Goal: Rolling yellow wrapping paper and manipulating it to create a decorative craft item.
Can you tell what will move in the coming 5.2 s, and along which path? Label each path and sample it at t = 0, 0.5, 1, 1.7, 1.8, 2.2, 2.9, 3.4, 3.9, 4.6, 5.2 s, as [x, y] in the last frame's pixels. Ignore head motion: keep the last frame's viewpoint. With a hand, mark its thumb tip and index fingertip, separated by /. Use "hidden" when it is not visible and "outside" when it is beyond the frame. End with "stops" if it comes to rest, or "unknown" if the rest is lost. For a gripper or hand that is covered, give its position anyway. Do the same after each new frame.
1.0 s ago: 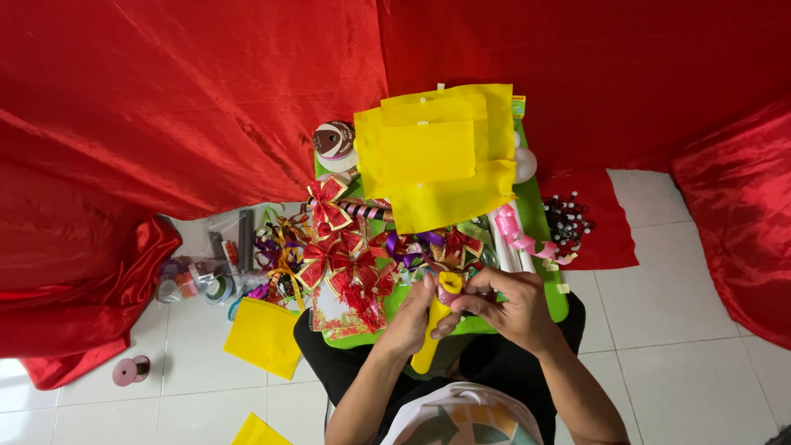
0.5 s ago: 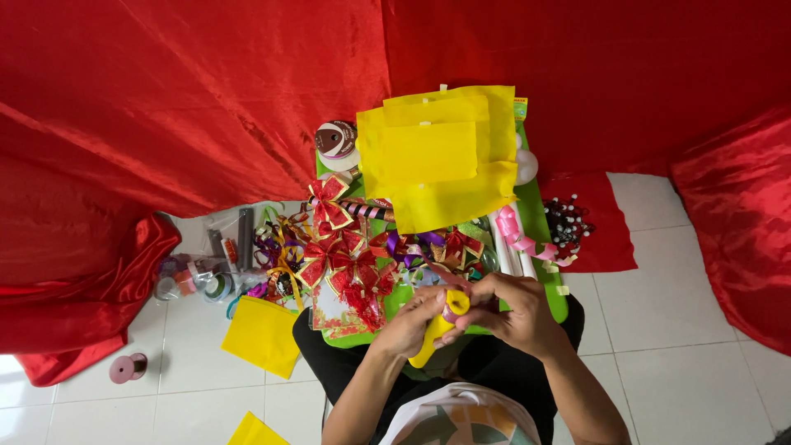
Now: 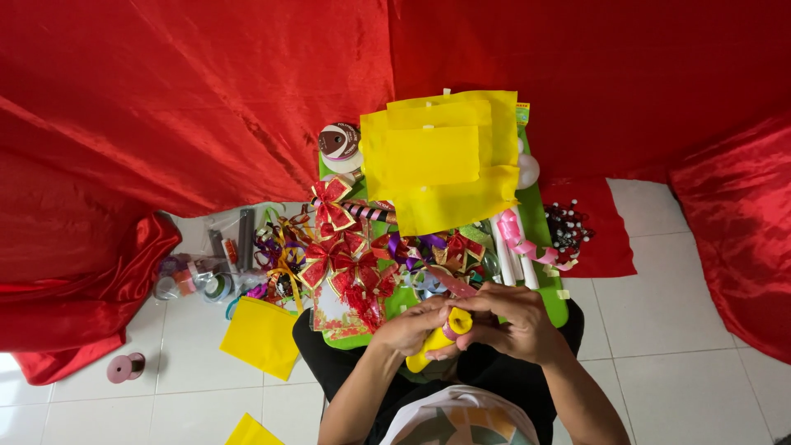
rolled yellow paper tube: [442, 336] [450, 316] [453, 321] [448, 341] [449, 340] [447, 331] [446, 335] [443, 328] [445, 310] [441, 316] [439, 317]
pink glitter ribbon: [459, 290] [463, 298] [457, 295] [461, 297] [461, 297] [458, 296] [459, 295] [440, 308] [448, 295] [442, 297] [446, 291]
left hand: [448, 310]/[479, 335] [437, 323]/[451, 293] [452, 336]/[456, 310] [439, 347]/[448, 323] [437, 340]/[447, 327] [455, 345]/[467, 316] [440, 337]/[441, 320] [447, 321]/[454, 294] [458, 322]/[446, 291] [443, 313]/[444, 292] [452, 314]/[441, 297]
right hand: [455, 340]/[455, 307] [453, 346]/[465, 311] [458, 343]/[469, 323] [459, 344]/[471, 337] [454, 342]/[468, 332] [439, 339]/[456, 323] [447, 335]/[457, 329] [446, 314]/[455, 311] [447, 303]/[461, 300] stops

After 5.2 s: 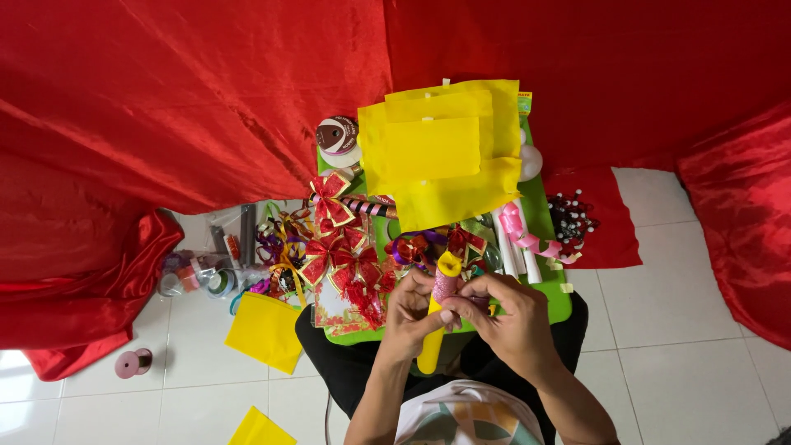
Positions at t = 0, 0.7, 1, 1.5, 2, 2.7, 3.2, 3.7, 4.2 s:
left hand: [452, 311]/[440, 294] [454, 309]/[459, 285] [441, 308]/[451, 295] [438, 307]/[443, 289] [435, 294]/[454, 283] [446, 316]/[440, 302] [443, 298]/[458, 284] [437, 304]/[442, 293] [437, 297]/[453, 294]

